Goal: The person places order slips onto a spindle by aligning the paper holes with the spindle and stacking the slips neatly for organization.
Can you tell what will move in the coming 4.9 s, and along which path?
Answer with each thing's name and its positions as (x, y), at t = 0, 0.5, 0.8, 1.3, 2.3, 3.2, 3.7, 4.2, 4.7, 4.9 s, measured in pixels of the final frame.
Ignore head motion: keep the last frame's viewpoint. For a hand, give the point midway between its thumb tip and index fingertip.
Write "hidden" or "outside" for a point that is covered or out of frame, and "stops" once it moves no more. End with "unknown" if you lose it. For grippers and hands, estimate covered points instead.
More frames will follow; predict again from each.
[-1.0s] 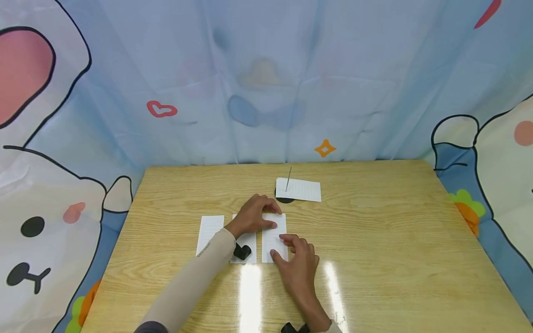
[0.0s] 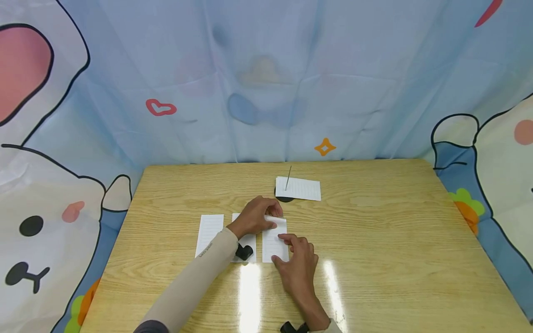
white lined order slip: (275, 239) (275, 237) (275, 237) (278, 233) (294, 220) (302, 196) (304, 178) (306, 169) (305, 163) (306, 162)
left hand: (293, 219) (293, 221) (291, 221) (292, 217) (292, 210) (296, 196) (297, 179) (300, 169) (300, 163) (301, 162)
right hand: (290, 245) (290, 244) (290, 245) (291, 248) (320, 225) (334, 194) (335, 177) (337, 169) (337, 162) (337, 162)

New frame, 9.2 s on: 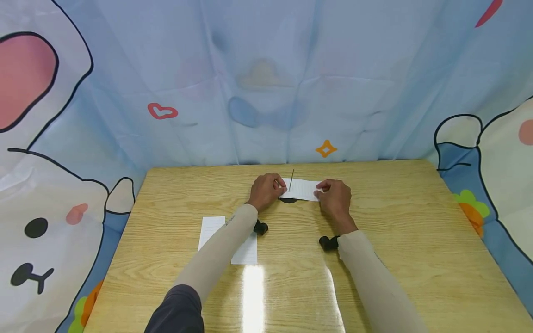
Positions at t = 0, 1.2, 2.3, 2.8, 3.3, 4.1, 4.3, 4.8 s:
left hand: (300, 188) (296, 194) (275, 211) (266, 213) (267, 217) (266, 220) stops
right hand: (330, 189) (322, 193) (284, 229) (268, 243) (264, 249) stops

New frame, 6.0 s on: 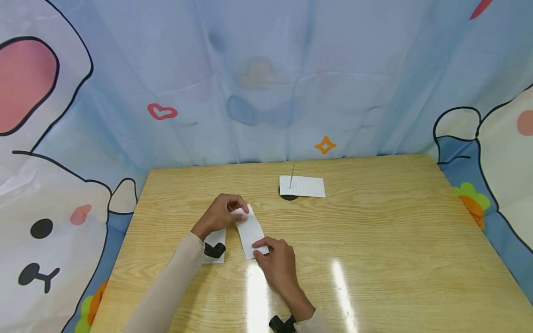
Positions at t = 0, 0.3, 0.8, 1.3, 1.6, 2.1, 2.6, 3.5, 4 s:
white lined order slip: (251, 231) (256, 226) (271, 216) (280, 203) (287, 194) (297, 178) (302, 166) (307, 158) (307, 160)
left hand: (263, 213) (263, 211) (270, 209) (275, 204) (280, 196) (289, 181) (294, 169) (301, 160) (302, 161)
right hand: (269, 246) (282, 236) (302, 217) (314, 201) (321, 191) (332, 176) (336, 164) (340, 156) (339, 159)

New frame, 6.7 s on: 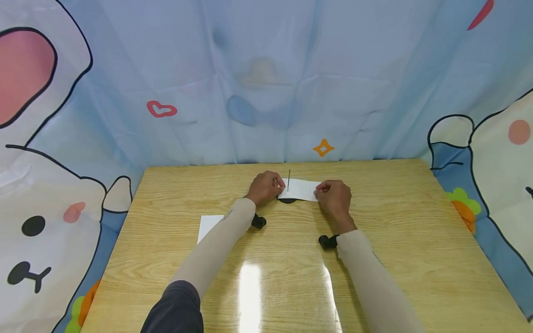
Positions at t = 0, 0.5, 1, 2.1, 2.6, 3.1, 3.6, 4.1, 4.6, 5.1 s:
white lined order slip: (207, 226) (207, 226) (207, 226) (207, 226) (207, 226) (207, 226) (210, 238) (210, 237) (212, 234) (220, 229)
left hand: (298, 188) (294, 185) (284, 188) (238, 209) (232, 215) (232, 218) (233, 218) (232, 220) (228, 216) (228, 214)
right hand: (330, 189) (330, 182) (316, 183) (256, 221) (236, 236) (228, 247) (229, 249) (230, 249) (230, 248) (247, 237)

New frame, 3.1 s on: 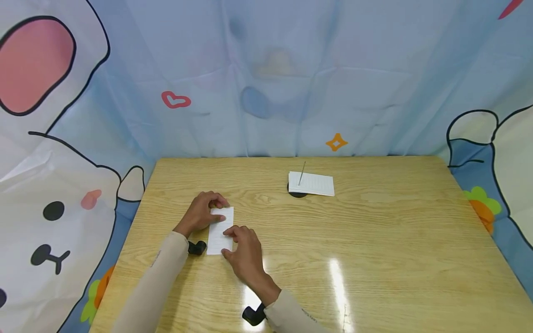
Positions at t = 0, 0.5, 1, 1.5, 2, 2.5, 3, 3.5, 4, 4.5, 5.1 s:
white lined order slip: (220, 230) (224, 231) (227, 231) (231, 228) (240, 223) (258, 215) (275, 205) (291, 195) (306, 180) (318, 167) (326, 158)
left hand: (243, 211) (244, 212) (243, 213) (239, 209) (240, 207) (249, 207) (259, 202) (270, 194) (284, 179) (297, 166) (308, 158)
right hand: (239, 240) (240, 242) (241, 242) (241, 241) (258, 231) (275, 214) (292, 205) (306, 193) (321, 179) (336, 166) (345, 158)

